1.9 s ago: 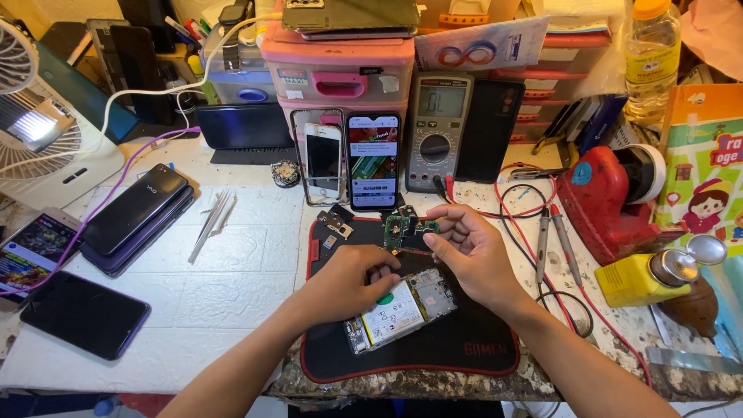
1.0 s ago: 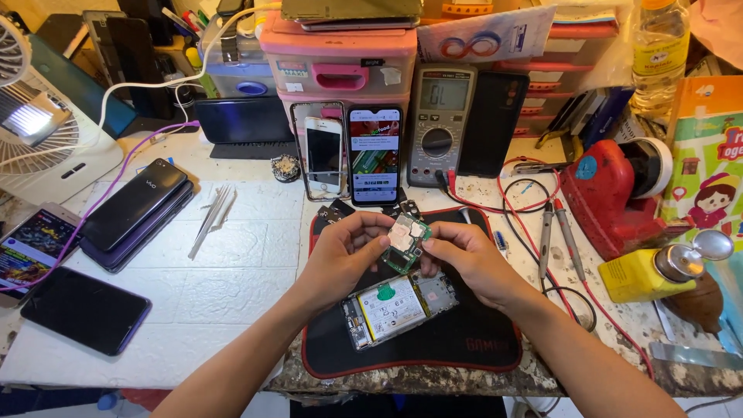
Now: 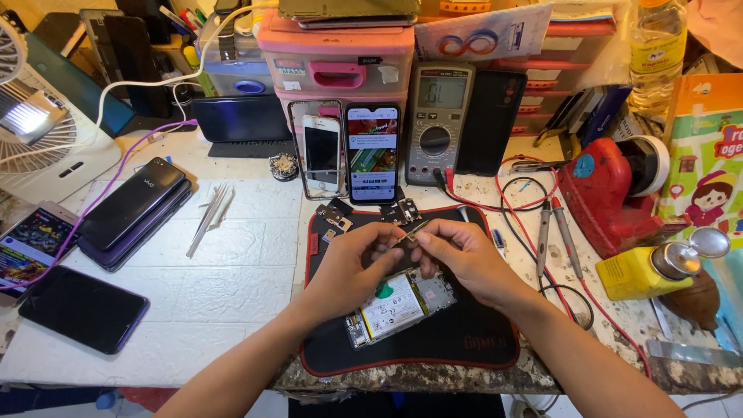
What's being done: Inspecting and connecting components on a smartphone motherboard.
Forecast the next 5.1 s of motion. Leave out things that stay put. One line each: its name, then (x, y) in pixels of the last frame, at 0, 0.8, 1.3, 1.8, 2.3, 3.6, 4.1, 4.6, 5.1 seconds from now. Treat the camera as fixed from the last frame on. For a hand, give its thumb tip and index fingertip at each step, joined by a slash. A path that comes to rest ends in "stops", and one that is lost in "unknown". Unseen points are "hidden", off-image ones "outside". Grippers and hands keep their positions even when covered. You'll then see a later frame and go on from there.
green smartphone motherboard: (407, 237) (399, 235) (392, 227) (391, 228) (392, 230) (404, 238) stops
left hand: (403, 256)/(404, 238) (401, 250)/(413, 249) (393, 241)/(402, 240) (388, 237)/(402, 245) (386, 236)/(398, 251) (388, 241)/(404, 220) (392, 245)/(409, 225) (395, 247)/(411, 231) (396, 246)/(411, 233)
right hand: (419, 235)/(412, 252) (415, 242)/(410, 233) (420, 248)/(404, 225) (425, 248)/(403, 225) (426, 244)/(403, 224) (420, 243)/(413, 256) (410, 245)/(418, 254) (409, 243)/(419, 248) (409, 245)/(421, 248)

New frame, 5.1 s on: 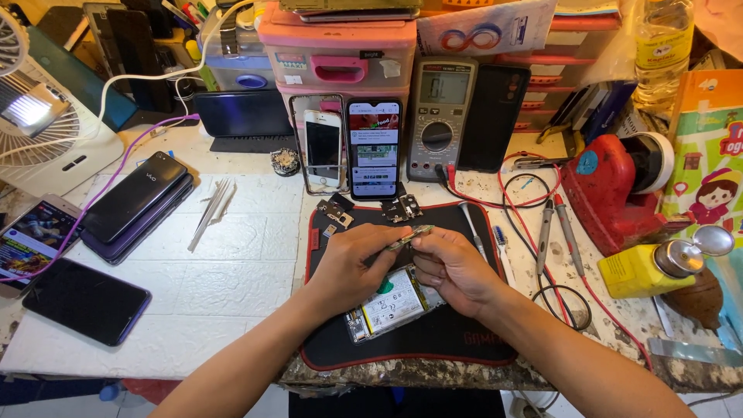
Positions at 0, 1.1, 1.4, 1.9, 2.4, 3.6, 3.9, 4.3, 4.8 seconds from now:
green smartphone motherboard: (407, 238) (408, 238) (409, 238) (408, 238) (407, 238) (392, 216) (388, 214) (383, 213) (330, 226)
tiny camera module: hidden hidden hidden hidden hidden hidden (398, 248) (410, 242) (422, 227)
left hand: (396, 242)/(411, 230) (395, 244)/(411, 233) (395, 243)/(412, 231) (395, 244)/(413, 231) (393, 243)/(412, 231) (382, 227)/(394, 239) (377, 223)/(392, 230) (366, 217)/(382, 220) (315, 219)/(322, 208)
right hand: (409, 242)/(421, 245) (410, 245)/(421, 245) (411, 245)/(420, 246) (411, 247)/(419, 245) (410, 247)/(417, 246) (404, 248)/(399, 248) (402, 251)/(399, 249) (416, 246)/(410, 242) (430, 233)/(425, 226)

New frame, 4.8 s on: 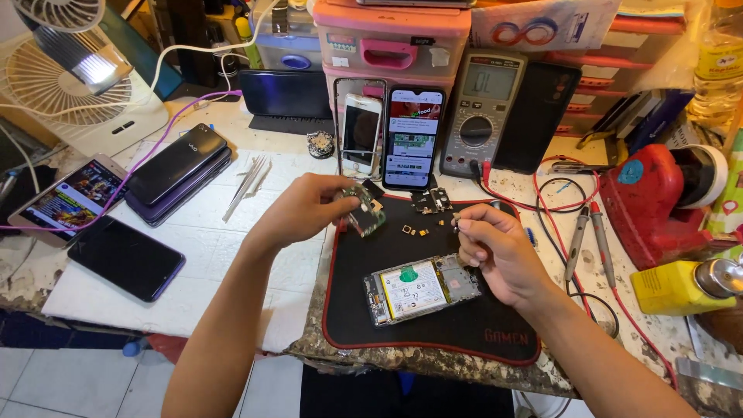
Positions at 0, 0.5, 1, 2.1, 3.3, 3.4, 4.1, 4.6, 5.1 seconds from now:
green smartphone motherboard: (363, 210) (386, 242) (386, 243) hidden hidden hidden (392, 248) stops
tiny camera module: (455, 219) (447, 226) (444, 226) (435, 226) (437, 227) (436, 228) (380, 207) (410, 207) (409, 211)
left hand: (350, 201)/(357, 192) (389, 219)/(399, 215) (388, 221)/(389, 219) (435, 250)/(432, 243) (427, 231)/(429, 224) (428, 231)/(430, 223) (373, 207)/(376, 197) (397, 205)/(402, 200) (399, 217)/(407, 203)
right hand: (462, 226)/(458, 219) (449, 232)/(444, 227) (446, 232)/(443, 228) (440, 231)/(433, 224) (445, 228)/(440, 226) (444, 227)/(440, 225) (471, 217)/(459, 214) (465, 221)/(451, 217) (468, 222)/(452, 220)

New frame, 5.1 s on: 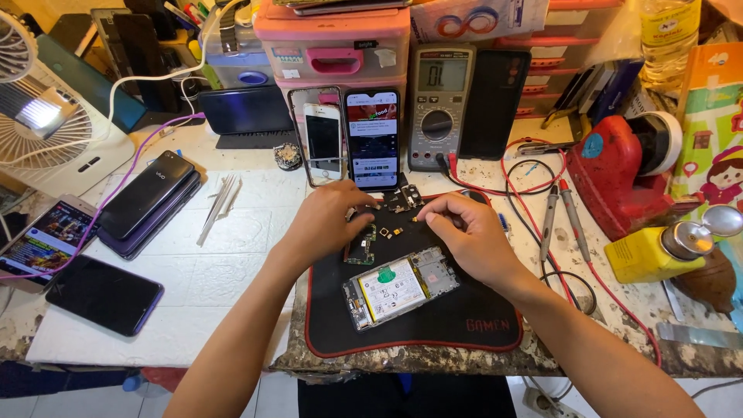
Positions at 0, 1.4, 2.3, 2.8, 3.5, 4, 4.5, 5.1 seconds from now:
left hand: (369, 219)/(375, 204) (374, 219)/(378, 208) (365, 219)/(368, 219) (368, 218)/(367, 221) (367, 228)/(369, 224) (367, 220)/(365, 224) (364, 217)/(360, 225) (349, 229)/(354, 226)
right hand: (432, 217)/(417, 216) (424, 222)/(422, 216) (421, 227)/(420, 217) (420, 226)/(419, 216) (419, 222)/(414, 215) (415, 224)/(413, 220) (414, 226)/(414, 225) (404, 236)/(402, 234)

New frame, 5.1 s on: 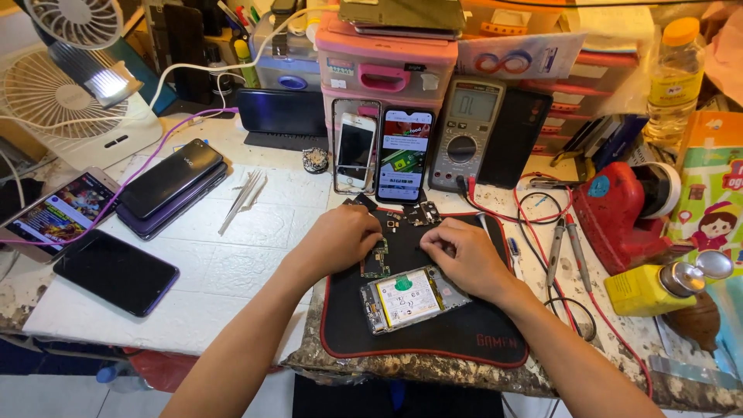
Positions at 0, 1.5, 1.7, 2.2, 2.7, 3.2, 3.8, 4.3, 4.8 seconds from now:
left hand: (375, 234)/(378, 232) (378, 242)/(385, 238) (380, 249)/(387, 246) (377, 241)/(386, 238) (379, 241)/(389, 236) (378, 240)/(387, 234) (374, 228)/(378, 227) (383, 231)/(385, 234) (390, 252)/(378, 258)
right hand: (427, 247)/(424, 245) (412, 225)/(405, 219) (412, 217)/(402, 210) (415, 218)/(400, 215) (421, 212)/(405, 208) (439, 207)/(419, 198) (483, 217)/(485, 228) (481, 244)/(495, 247) (477, 248)/(489, 249)

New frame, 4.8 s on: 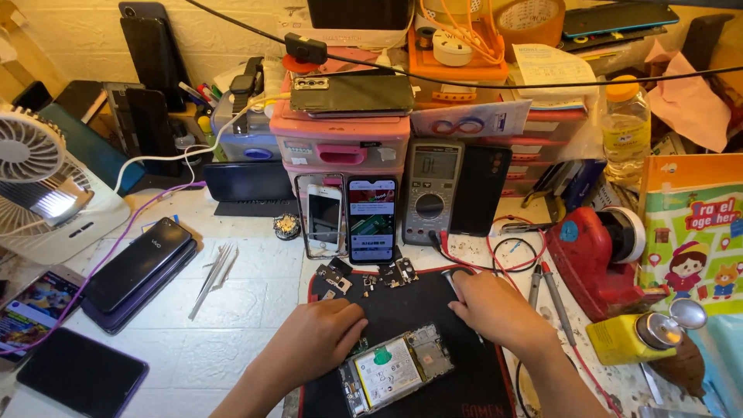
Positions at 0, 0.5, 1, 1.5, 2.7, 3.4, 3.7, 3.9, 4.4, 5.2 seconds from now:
green smartphone motherboard: (359, 345) (359, 345) (359, 345) (351, 330) (437, 302) (436, 304) (428, 297) (422, 290) (415, 298) (411, 297)
opened phone chassis with white battery: (396, 370) (396, 370) (396, 370) (398, 365) (391, 380) (405, 371) (399, 341) stops
left hand: (363, 325)/(352, 332) (349, 301)/(347, 303) (333, 297)/(335, 293) (336, 352)/(336, 300) (426, 321)/(427, 305) (419, 399)/(396, 330) (413, 337)/(393, 302) (410, 317)/(403, 299) (404, 310)/(404, 298) (402, 308)/(404, 300)
right hand: (453, 306)/(465, 306) (466, 297)/(471, 293) (513, 252)/(515, 248) (447, 376)/(416, 311) (423, 331)/(421, 308) (441, 313)/(436, 301) (430, 300)/(415, 284) (422, 293)/(412, 275) (418, 302)/(408, 288) (420, 303)/(409, 287)

